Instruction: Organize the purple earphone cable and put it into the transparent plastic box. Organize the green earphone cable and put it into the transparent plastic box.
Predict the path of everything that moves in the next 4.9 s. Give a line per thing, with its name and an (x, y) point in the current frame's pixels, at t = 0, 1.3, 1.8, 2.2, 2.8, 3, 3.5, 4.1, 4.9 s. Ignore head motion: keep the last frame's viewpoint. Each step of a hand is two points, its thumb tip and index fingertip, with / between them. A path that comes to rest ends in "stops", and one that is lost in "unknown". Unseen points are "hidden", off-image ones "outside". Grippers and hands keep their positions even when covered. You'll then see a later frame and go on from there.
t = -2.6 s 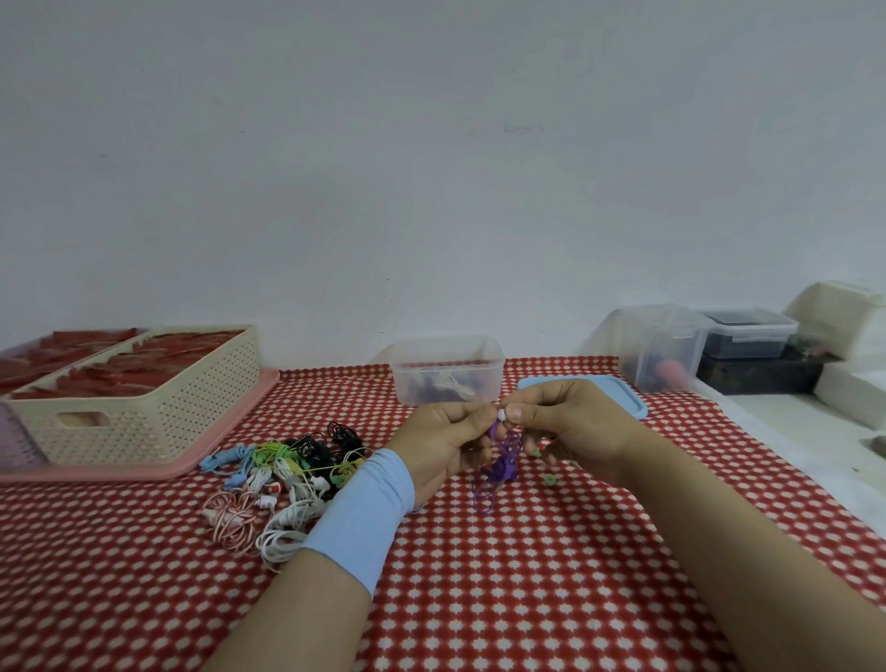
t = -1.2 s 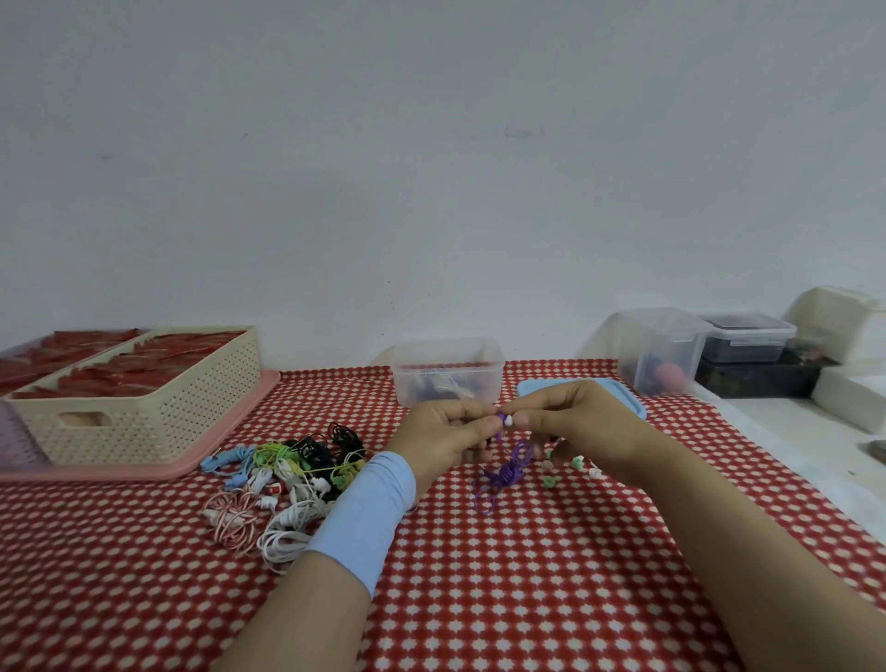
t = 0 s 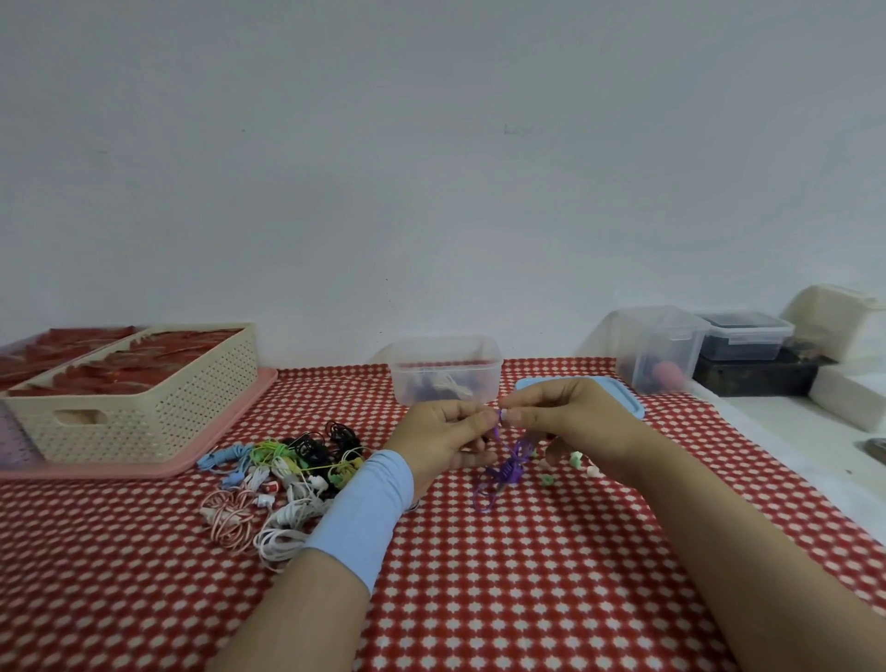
purple earphones: (509, 467) (515, 471) (484, 446) (478, 398) (447, 321) (444, 337) (437, 355) stops
yellow earphones with green tips: hidden hidden hidden hidden (356, 478) (356, 478) (356, 478) (347, 480) (421, 380)
lime green earphones: (273, 453) (273, 453) (273, 453) (273, 453) hidden hidden hidden hidden (295, 448)
left hand: (495, 416)/(502, 419) (499, 430)/(508, 427) (467, 403)/(465, 396) (447, 377)/(444, 369) (427, 316)/(426, 310) (428, 333)/(425, 329) (392, 350)/(401, 349) (336, 444)/(345, 426) (411, 358)/(408, 366)
right hand: (506, 415)/(498, 410) (507, 427)/(494, 426) (480, 462)/(479, 434) (483, 405)/(482, 399) (451, 314)/(456, 314) (446, 330)/(446, 329) (448, 335)/(433, 337) (345, 479)/(347, 460) (422, 369)/(414, 369)

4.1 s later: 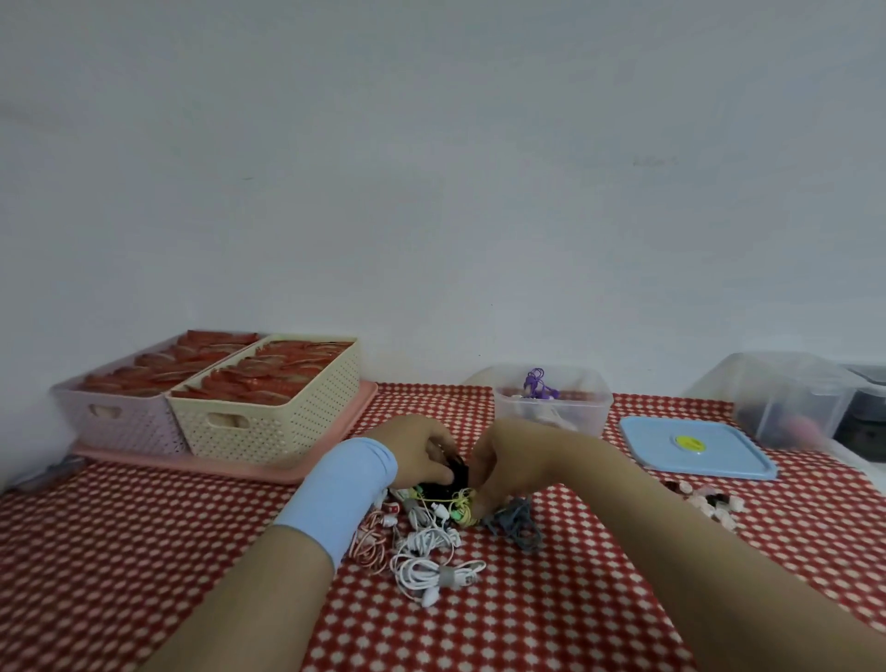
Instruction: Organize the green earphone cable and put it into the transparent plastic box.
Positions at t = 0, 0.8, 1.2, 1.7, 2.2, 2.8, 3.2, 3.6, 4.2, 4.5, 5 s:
yellow earphones with green tips: (461, 509) (547, 420) (533, 386) (518, 423) (573, 441) (623, 517) stops
lime green earphones: hidden (439, 483) (451, 463) (437, 466) (476, 463) (563, 489) (568, 497) (578, 498) (581, 489) stops
left hand: (455, 473)/(459, 454) (544, 399)/(535, 404) (465, 418)/(450, 440) (467, 412)/(461, 424) (506, 416)/(510, 440) (564, 437)/(569, 454) (546, 464)/(562, 460) (548, 462)/(571, 454) (547, 444)/(560, 440) (542, 444)/(552, 443) (568, 465)/(569, 467)
right hand: (467, 512)/(465, 490) (552, 410)/(542, 409) (533, 372)/(514, 377) (498, 401)/(503, 423) (569, 458)/(566, 464) (577, 456)/(573, 453) (576, 465)/(585, 483) (580, 445)/(587, 472) (569, 471)/(563, 463) (568, 469)/(576, 459) (580, 450)/(564, 459)

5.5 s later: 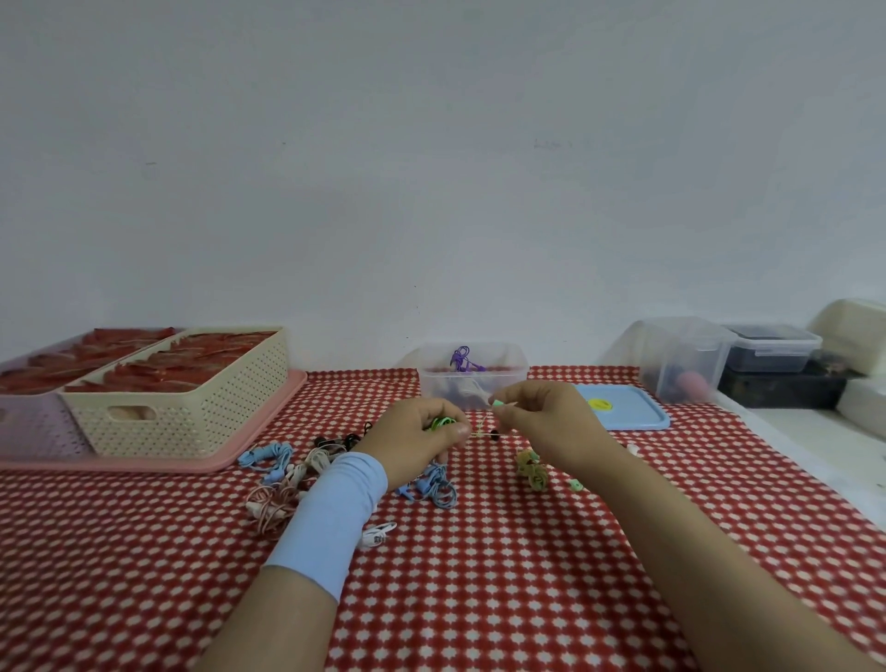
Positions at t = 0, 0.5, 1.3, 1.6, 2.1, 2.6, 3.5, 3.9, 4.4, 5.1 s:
yellow earphones with green tips: (532, 470) (531, 469) (530, 475) (529, 474) (526, 484) (525, 484) stops
lime green earphones: (443, 423) (394, 393) (350, 445) stops
left hand: (466, 422)/(471, 431) (424, 382)/(426, 388) (486, 474)/(479, 474) (438, 440)/(440, 442) (532, 457)/(535, 458) (529, 457)/(539, 440) (507, 425)/(517, 420) (507, 434)/(516, 432) (512, 427)/(519, 421) (511, 441)/(506, 424)
right hand: (496, 404)/(490, 413) (514, 433)/(507, 433) (528, 457)/(513, 445) (543, 428)/(525, 423) (555, 455)/(546, 456) (531, 430)/(523, 430) (517, 418)/(504, 418) (519, 426)/(507, 428) (524, 418)/(510, 416) (517, 422)/(512, 427)

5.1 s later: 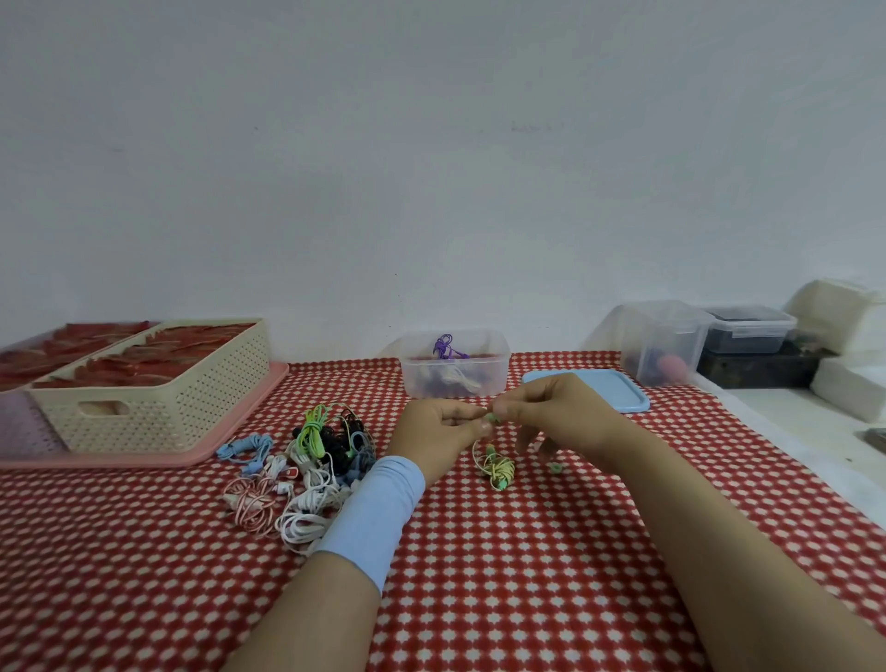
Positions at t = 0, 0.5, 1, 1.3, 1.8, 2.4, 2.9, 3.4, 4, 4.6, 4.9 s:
yellow earphones with green tips: (498, 468) (497, 468) (495, 469) (496, 468) (494, 469) (495, 469) (505, 468) (492, 463) (483, 461) stops
left hand: (491, 426)/(486, 409) (499, 431)/(503, 426) (493, 424)/(496, 415) (498, 426)/(493, 409) (480, 428)/(474, 424) (482, 442)/(488, 434) (486, 419)/(483, 411) (483, 414)/(483, 404) (481, 407)/(491, 401) (488, 423)/(497, 421) (484, 415)/(489, 407)
right hand: (496, 407)/(491, 413) (505, 427)/(493, 429) (501, 415)/(490, 419) (501, 413)/(494, 412) (524, 427)/(531, 433) (522, 437)/(511, 435) (500, 410)/(496, 412) (494, 398)/(484, 403) (497, 407)/(481, 407) (495, 425)/(485, 423) (497, 409)/(487, 412)

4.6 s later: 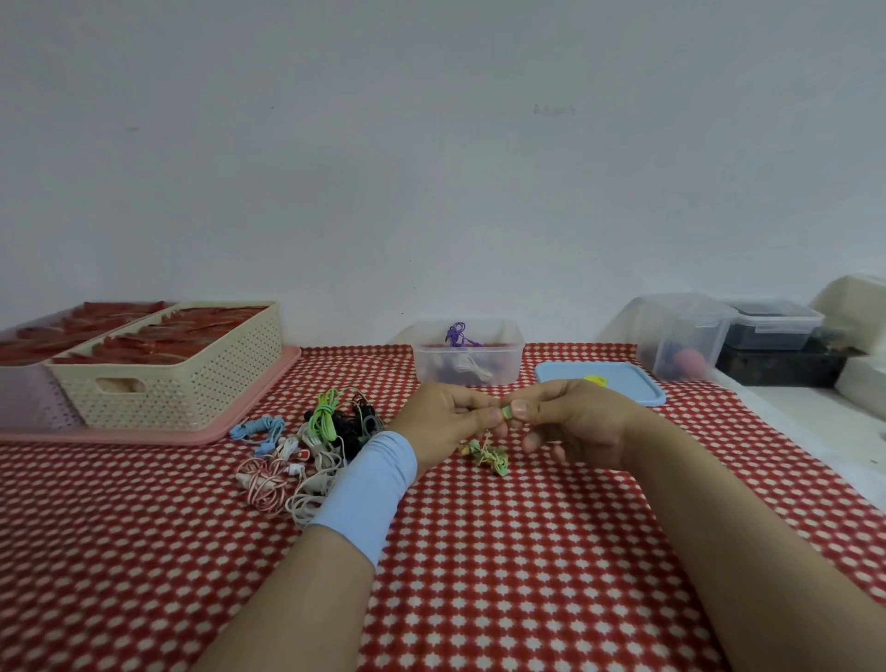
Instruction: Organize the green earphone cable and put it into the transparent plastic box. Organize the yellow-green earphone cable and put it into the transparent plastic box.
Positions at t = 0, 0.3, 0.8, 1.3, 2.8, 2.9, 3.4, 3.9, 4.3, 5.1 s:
yellow earphones with green tips: (491, 457) (493, 455) (493, 454) (494, 454) (483, 410) (489, 391) (497, 304) (491, 344) stops
lime green earphones: (324, 416) (324, 416) (324, 416) (324, 416) (324, 416) (324, 416) (324, 416) (324, 416) (324, 416) (340, 325)
left hand: (501, 412)/(510, 410) (498, 403)/(503, 395) (497, 406)/(496, 394) (495, 403)/(496, 394) (468, 376)/(465, 363) (463, 365)/(458, 359) (468, 299)/(465, 286) (443, 318)/(448, 308) (367, 356)/(370, 357) (325, 336)/(323, 326)
right hand: (508, 414)/(498, 412) (512, 398)/(500, 400) (504, 402)/(499, 396) (504, 394)/(496, 393) (481, 416)/(482, 418) (484, 397)/(481, 397) (493, 300)/(506, 297) (489, 314)/(482, 305) (381, 371)/(375, 376) (350, 367)/(361, 382)

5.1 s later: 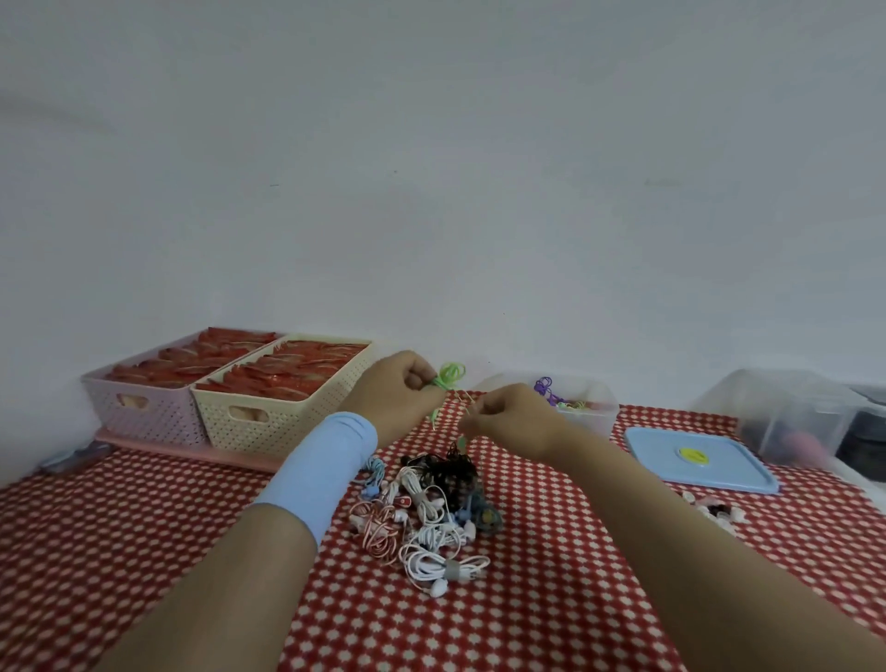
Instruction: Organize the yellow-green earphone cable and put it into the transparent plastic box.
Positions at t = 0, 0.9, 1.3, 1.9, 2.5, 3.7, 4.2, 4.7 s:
lime green earphones: (447, 378) (548, 483) (613, 515) (609, 503) (605, 491) (615, 495) (619, 497) (609, 493)
left hand: (439, 391)/(438, 382) (539, 469)/(531, 459) (618, 508)/(629, 510) (610, 490)/(614, 468) (612, 473)/(620, 475) (620, 480)/(635, 470) (626, 480)/(643, 473) (616, 482)/(615, 470)
right hand: (458, 422)/(466, 438) (648, 464)/(640, 468) (666, 519)/(663, 513) (634, 481)/(629, 479) (630, 485)/(615, 479) (632, 477)/(614, 472) (643, 479)/(617, 471) (629, 478)/(620, 470)

